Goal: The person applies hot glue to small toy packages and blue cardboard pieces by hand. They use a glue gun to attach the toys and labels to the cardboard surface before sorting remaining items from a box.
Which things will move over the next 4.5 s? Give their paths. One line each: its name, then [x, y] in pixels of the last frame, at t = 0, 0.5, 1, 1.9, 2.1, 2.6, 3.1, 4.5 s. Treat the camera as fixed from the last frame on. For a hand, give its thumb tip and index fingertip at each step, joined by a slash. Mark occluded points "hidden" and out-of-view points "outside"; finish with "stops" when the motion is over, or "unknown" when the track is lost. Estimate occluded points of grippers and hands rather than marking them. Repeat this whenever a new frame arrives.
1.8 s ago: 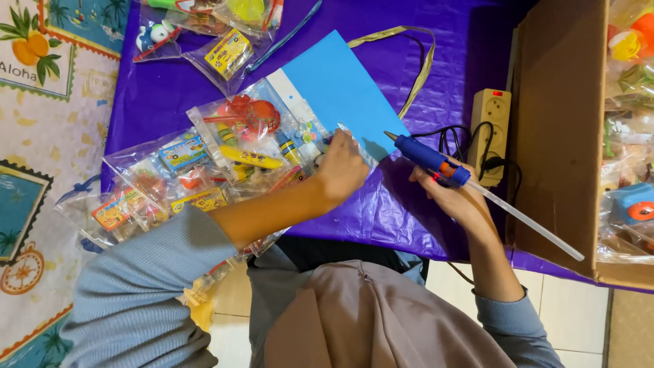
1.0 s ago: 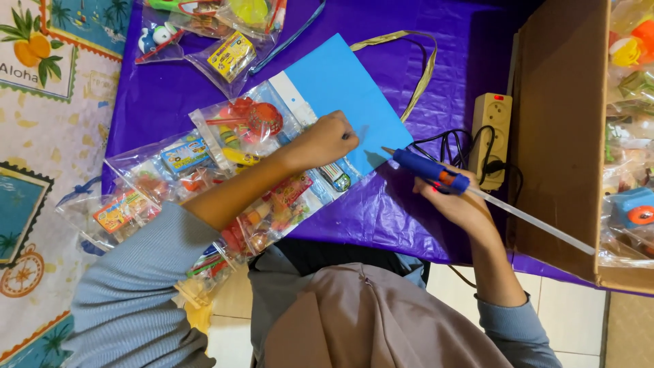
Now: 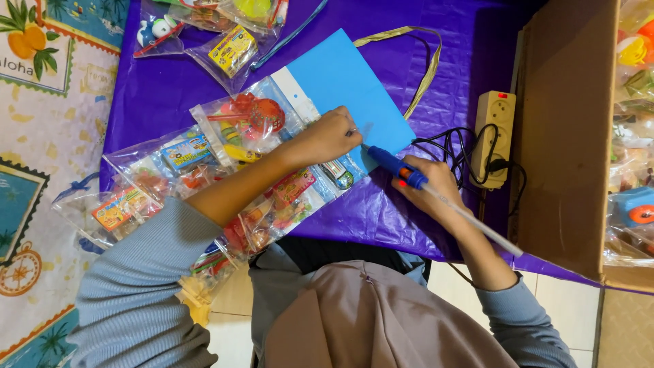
blue hot glue gun: [398, 169] [389, 182] [389, 184] [392, 184] [392, 184] [394, 185] [396, 186] [438, 165]
left hand: [356, 134]/[346, 149] [356, 134]/[349, 140] [356, 136]/[350, 136] [356, 136]/[349, 139] [356, 136]/[349, 141] [356, 136]/[349, 141] [356, 135]/[350, 137] [362, 159]/[356, 150]
right hand: [398, 183]/[402, 176] [393, 188]/[401, 176] [394, 185]/[402, 176] [403, 180]/[404, 178] [403, 180]/[405, 178] [403, 187]/[403, 175] [406, 189]/[406, 175] [433, 182]/[441, 170]

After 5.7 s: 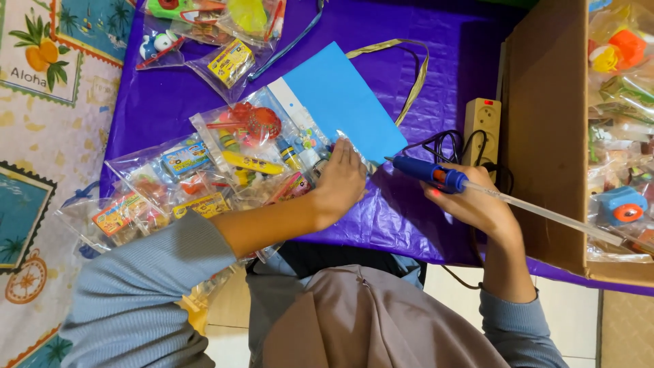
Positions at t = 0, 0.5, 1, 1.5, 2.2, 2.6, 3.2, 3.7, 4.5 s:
blue hot glue gun: [429, 174] [428, 174] [437, 179] [435, 180] [406, 184] [402, 181] [402, 182] [403, 185] [406, 187]
left hand: [365, 189]/[359, 163] [361, 184]/[354, 162] [364, 170]/[360, 157] [362, 167]/[363, 163] [357, 160]/[352, 168] stops
right hand: [424, 189]/[437, 191] [424, 190]/[433, 192] [429, 196]/[436, 193] [424, 197]/[430, 190] [404, 200]/[409, 195] [400, 196]/[407, 189] [402, 196]/[411, 193] [404, 199]/[411, 194] [409, 202]/[415, 199]

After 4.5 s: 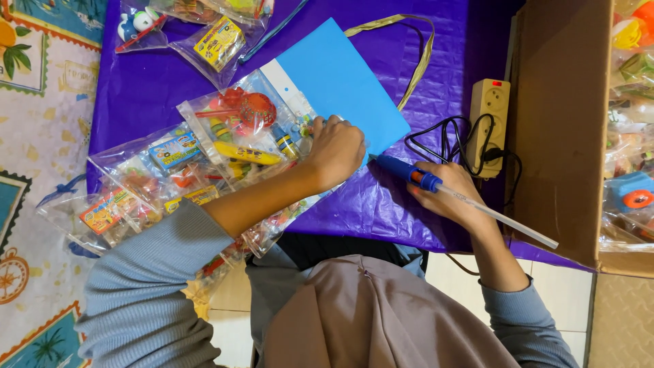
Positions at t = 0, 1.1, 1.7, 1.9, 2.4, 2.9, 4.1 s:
blue hot glue gun: [409, 174] [395, 194] [391, 198] [390, 199] [394, 200] stops
right hand: [412, 189]/[419, 186] [408, 202]/[409, 189] [415, 190]/[411, 194] [414, 190]/[412, 196] [412, 192]/[411, 195] [412, 194]/[415, 193] [404, 203]/[411, 194]

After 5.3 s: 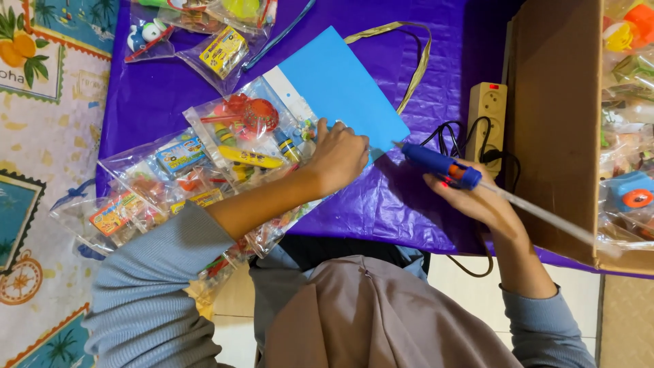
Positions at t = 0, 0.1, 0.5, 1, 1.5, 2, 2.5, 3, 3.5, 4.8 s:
blue hot glue gun: [440, 166] [438, 161] [412, 149] [410, 140] [408, 142] [416, 141] stops
left hand: [362, 152]/[359, 154] [364, 158]/[361, 157] [363, 161]/[365, 152] [360, 174]/[366, 154] [365, 177]/[373, 156] [367, 176]/[372, 153] [364, 177]/[372, 155] [366, 168]/[370, 154] [370, 185]/[370, 156] [337, 134]/[340, 125]
right hand: [433, 186]/[439, 184] [428, 180]/[437, 177] [417, 159]/[421, 141] [433, 160]/[424, 134] [431, 159]/[418, 132] [398, 186]/[381, 166] [396, 188]/[378, 165] [392, 191]/[378, 166] [394, 190]/[379, 167] [390, 182]/[378, 160]

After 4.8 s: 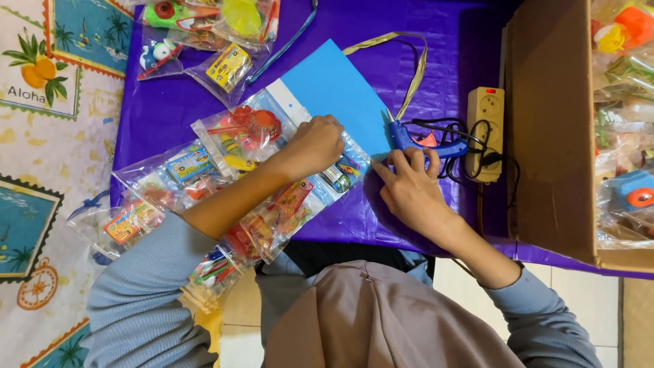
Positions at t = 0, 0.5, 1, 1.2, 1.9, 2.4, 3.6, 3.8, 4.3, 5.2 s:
left hand: [337, 142]/[340, 133] [329, 126]/[344, 125] [331, 141]/[333, 138] [333, 135]/[330, 143] [341, 133]/[328, 141] [340, 133]/[326, 139] [376, 229]/[375, 201] [368, 211]/[369, 186] [376, 202]/[369, 174] [377, 195]/[373, 168]
right hand: [390, 187]/[378, 166] [391, 192]/[375, 165] [390, 192]/[375, 165] [389, 192]/[374, 165] [386, 192]/[376, 167] [378, 182]/[367, 158] [380, 184]/[371, 163] [380, 181]/[366, 157] [379, 188]/[358, 159] [377, 182]/[356, 159]

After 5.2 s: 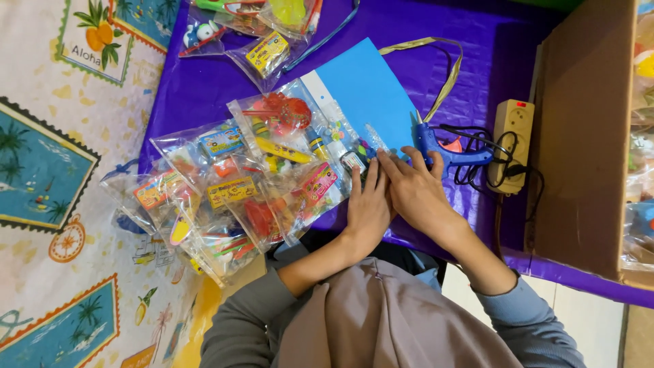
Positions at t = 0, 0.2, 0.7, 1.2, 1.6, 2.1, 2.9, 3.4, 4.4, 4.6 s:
clear toy packet with white header and orange label: hidden hidden hidden hidden hidden hidden hidden hidden [605, 221] [639, 219]
left hand: [397, 192]/[396, 166] [393, 192]/[395, 166] [395, 191]/[396, 166] [393, 190]/[394, 168] [389, 187]/[391, 170] [391, 187]/[393, 169] [489, 189]/[507, 163] [579, 181]/[616, 179] [650, 211]/outside [637, 215]/outside
right hand: [400, 179]/[382, 154] [400, 182]/[382, 154] [402, 182]/[388, 159] [406, 183]/[392, 162] [409, 182]/[394, 160] [406, 185]/[396, 164] [499, 204]/[498, 171] outside [598, 251]/[601, 238] outside

